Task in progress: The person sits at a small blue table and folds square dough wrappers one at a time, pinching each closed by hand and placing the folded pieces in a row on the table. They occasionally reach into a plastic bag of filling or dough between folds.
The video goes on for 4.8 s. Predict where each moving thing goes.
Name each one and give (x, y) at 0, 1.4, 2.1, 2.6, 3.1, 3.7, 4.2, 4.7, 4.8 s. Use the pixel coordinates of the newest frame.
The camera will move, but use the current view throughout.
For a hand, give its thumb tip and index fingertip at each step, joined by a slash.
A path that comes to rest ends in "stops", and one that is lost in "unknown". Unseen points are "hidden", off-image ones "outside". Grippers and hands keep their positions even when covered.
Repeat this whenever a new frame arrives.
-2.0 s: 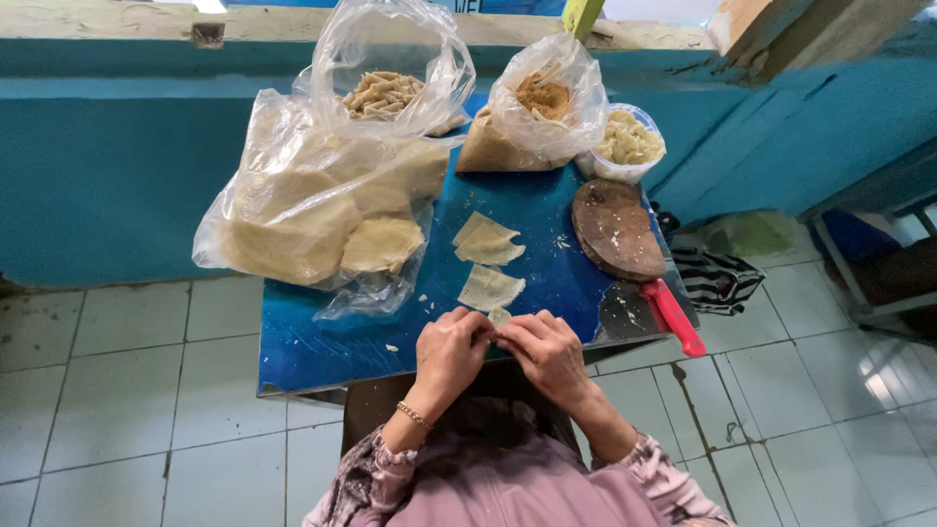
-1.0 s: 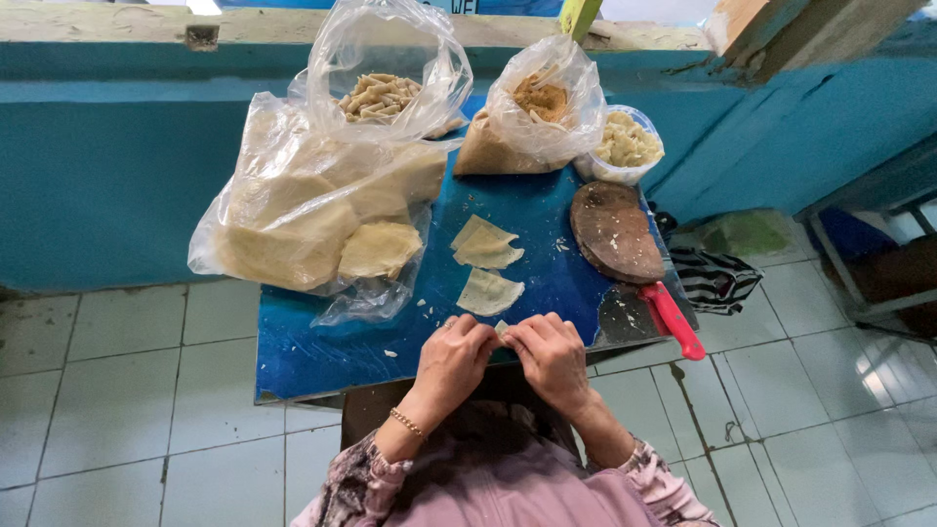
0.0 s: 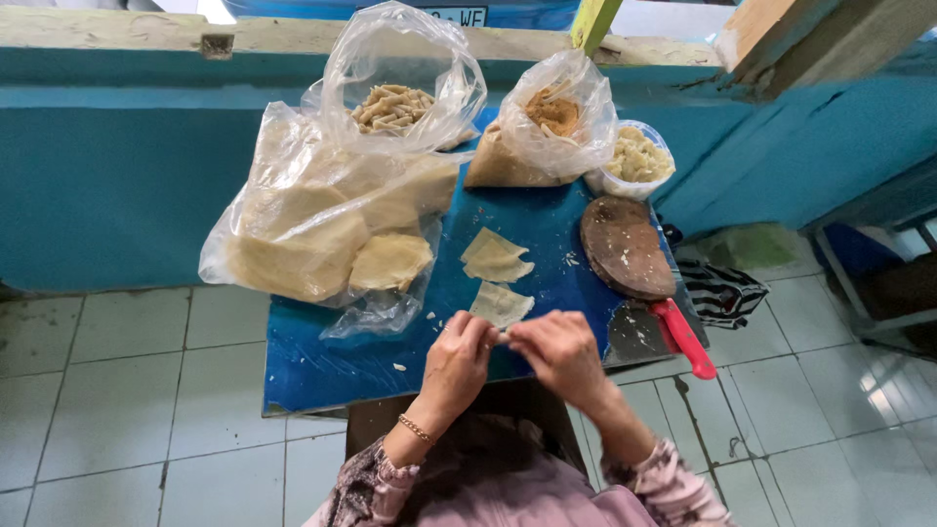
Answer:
square dough wrapper: (501, 305) (501, 305) (501, 305) (501, 305) (499, 326) stops
small white plastic spoon: hidden (555, 126) (540, 117) (562, 161) (487, 315) (532, 275) (556, 114) hidden hidden
left hand: (494, 333)/(489, 331) (502, 362)/(494, 359) (498, 372)/(500, 356) (478, 338)/(481, 326) (479, 342)/(490, 318) (479, 347)/(480, 325) (485, 338)/(486, 331) (468, 338)/(455, 330) (471, 337)/(455, 334)
right hand: (512, 344)/(512, 331) (564, 116)/(568, 117) (543, 119)/(540, 117) (587, 167)/(581, 164) (522, 314)/(512, 304) (556, 270)/(549, 263) (573, 113)/(572, 115) (529, 304)/(544, 302) (521, 330)/(540, 321)

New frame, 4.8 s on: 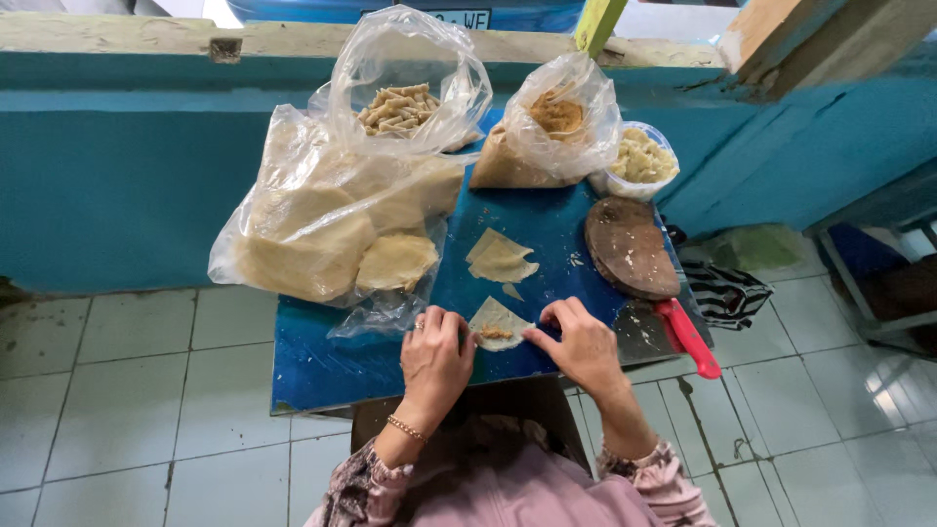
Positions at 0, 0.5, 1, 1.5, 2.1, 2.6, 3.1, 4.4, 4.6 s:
left hand: (476, 337)/(460, 334) (473, 330)/(466, 328) (480, 333)/(475, 324) (481, 348)/(490, 338) (478, 335)/(478, 334) (482, 334)/(476, 327) (486, 337)/(482, 336) (491, 328)/(488, 322) (499, 339)/(496, 332)
right hand: (526, 330)/(545, 321) (519, 322)/(529, 319) (518, 332)/(526, 312) (499, 347)/(496, 326) (493, 334)/(494, 331) (492, 345)/(493, 333) (499, 338)/(506, 323) (506, 327)/(506, 319) (511, 335)/(508, 325)

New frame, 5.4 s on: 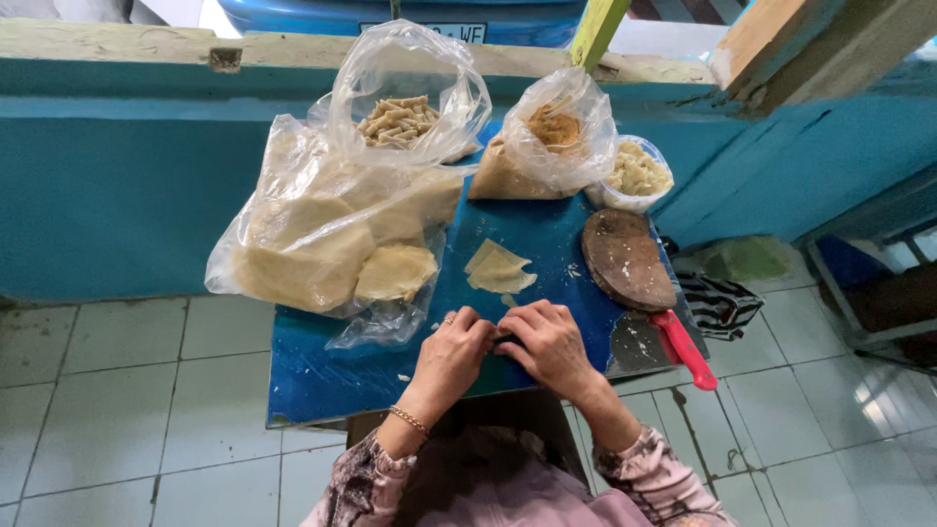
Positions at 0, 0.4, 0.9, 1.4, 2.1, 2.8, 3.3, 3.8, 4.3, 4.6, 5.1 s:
small white plastic spoon: hidden hidden (560, 150) (553, 141) (580, 141) (587, 142) (580, 161) (512, 269) (508, 278) (541, 203) (568, 133)
left hand: (487, 343)/(488, 333) (485, 320)/(477, 291) (505, 332)/(502, 293) (496, 337)/(495, 306) (489, 339)/(490, 309) (490, 335)/(490, 306) (486, 326)/(488, 300) (473, 291)/(489, 268) (467, 287)/(479, 268) (469, 275)/(461, 273) (471, 273)/(465, 272)
right hand: (499, 348)/(503, 328) (499, 169)/(492, 158) (564, 154)/(575, 152) (563, 138)/(560, 142) (602, 141)/(603, 144) (612, 140)/(612, 145) (604, 162)/(600, 162) (538, 271)/(536, 264) (550, 285)/(535, 268) (570, 219)/(565, 213) (593, 120)/(589, 121)

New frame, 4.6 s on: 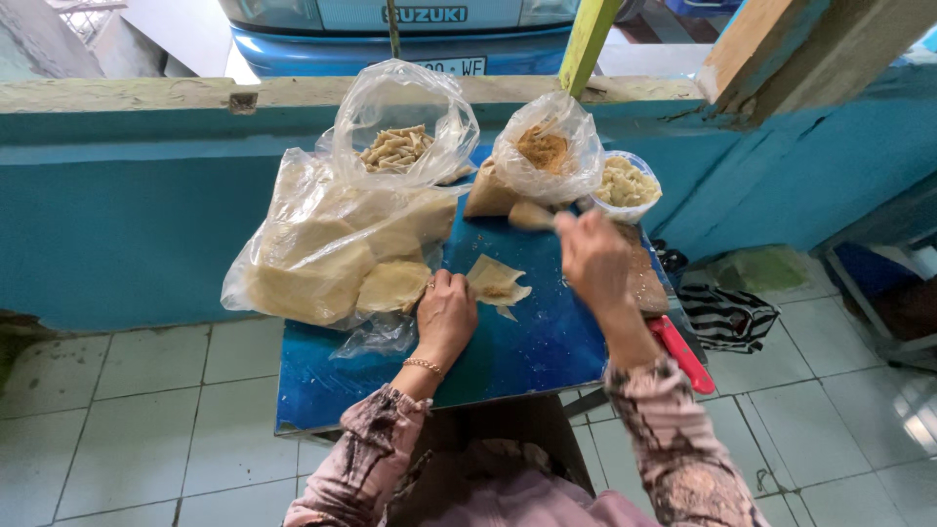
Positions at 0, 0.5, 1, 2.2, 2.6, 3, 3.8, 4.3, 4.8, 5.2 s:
square dough wrapper: (496, 287) (496, 287) (503, 288) (500, 286) (501, 345) (496, 348) (502, 347) (504, 354) (503, 352) (499, 346)
small white plastic spoon: (536, 218) (561, 152) hidden hidden hidden hidden hidden hidden hidden hidden
left hand: (471, 290)/(464, 288) (474, 288)/(468, 288) (490, 297)/(485, 288) (464, 287)/(479, 273) (470, 281)/(480, 272) (495, 360)/(491, 359) (497, 368)/(495, 365) (495, 358)/(490, 360) (492, 361)/(494, 360) (487, 348)/(493, 341)
right hand: (565, 232)/(560, 226) (584, 138)/(581, 140) (519, 301)/(536, 292) (510, 306)/(511, 304) (511, 366)/(508, 362) (503, 359)/(505, 348) (510, 363)/(508, 359) (506, 370)/(510, 364) (507, 372)/(510, 361) (510, 370)/(505, 347)

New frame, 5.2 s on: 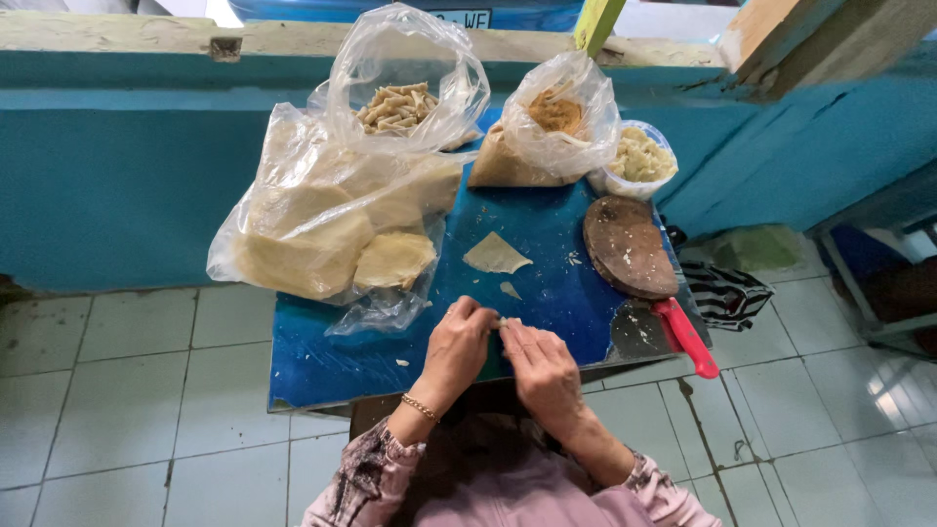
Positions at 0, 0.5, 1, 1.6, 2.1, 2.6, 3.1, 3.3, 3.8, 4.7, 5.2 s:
small white plastic spoon: hidden hidden hidden (568, 123) (582, 116) (533, 203) (561, 133) (577, 127) (551, 178) (504, 247) (571, 123)
left hand: (486, 324)/(493, 318) (481, 302)/(492, 271) (487, 285)/(496, 262) (484, 289)/(482, 272) (483, 290)/(482, 267) (471, 275)/(477, 259) (480, 284)/(482, 267) (480, 283)/(483, 266) (470, 260)/(477, 251) (475, 267)/(495, 252) (469, 251)/(461, 245)
right hand: (509, 348)/(506, 324) (490, 146)/(488, 142) (573, 149)/(583, 143) (583, 115)/(572, 111) (603, 111)/(595, 112) (560, 201)/(550, 200) (573, 128)/(571, 127) (590, 115)/(589, 116) (577, 179)/(570, 178) (532, 252)/(522, 241) (585, 118)/(589, 111)

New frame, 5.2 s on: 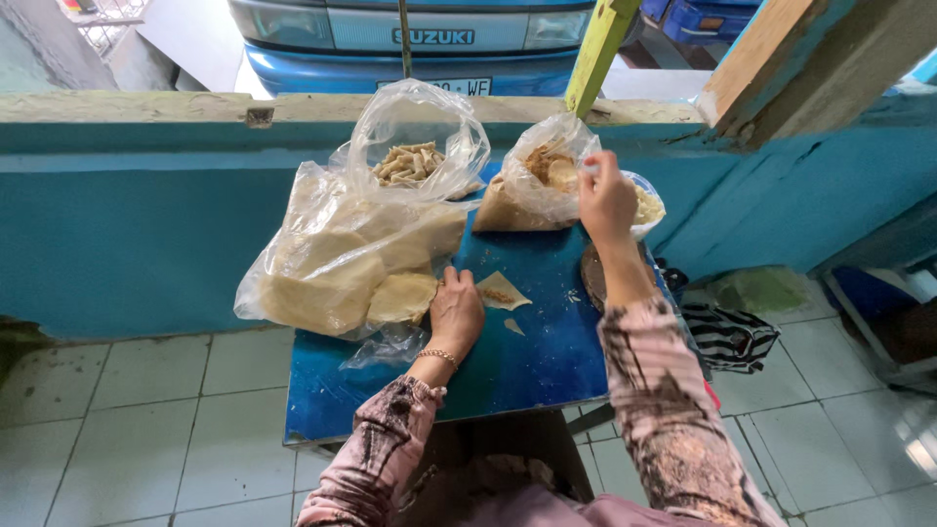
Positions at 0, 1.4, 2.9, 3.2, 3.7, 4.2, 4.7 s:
square dough wrapper: (501, 293) (506, 288) (503, 285) (500, 280) (496, 336) stops
left hand: (475, 292)/(467, 287) (492, 297)/(495, 293) (493, 299)/(494, 289) (488, 292)/(492, 290) (487, 348)/(489, 350) (485, 352)/(481, 345) (485, 341)/(482, 341)
right hand: (579, 168)/(582, 162) (525, 299)/(532, 293) (508, 297)/(510, 286) (503, 302)/(508, 299) (503, 354)/(506, 348) (500, 362)/(500, 355) (497, 351)/(499, 346)

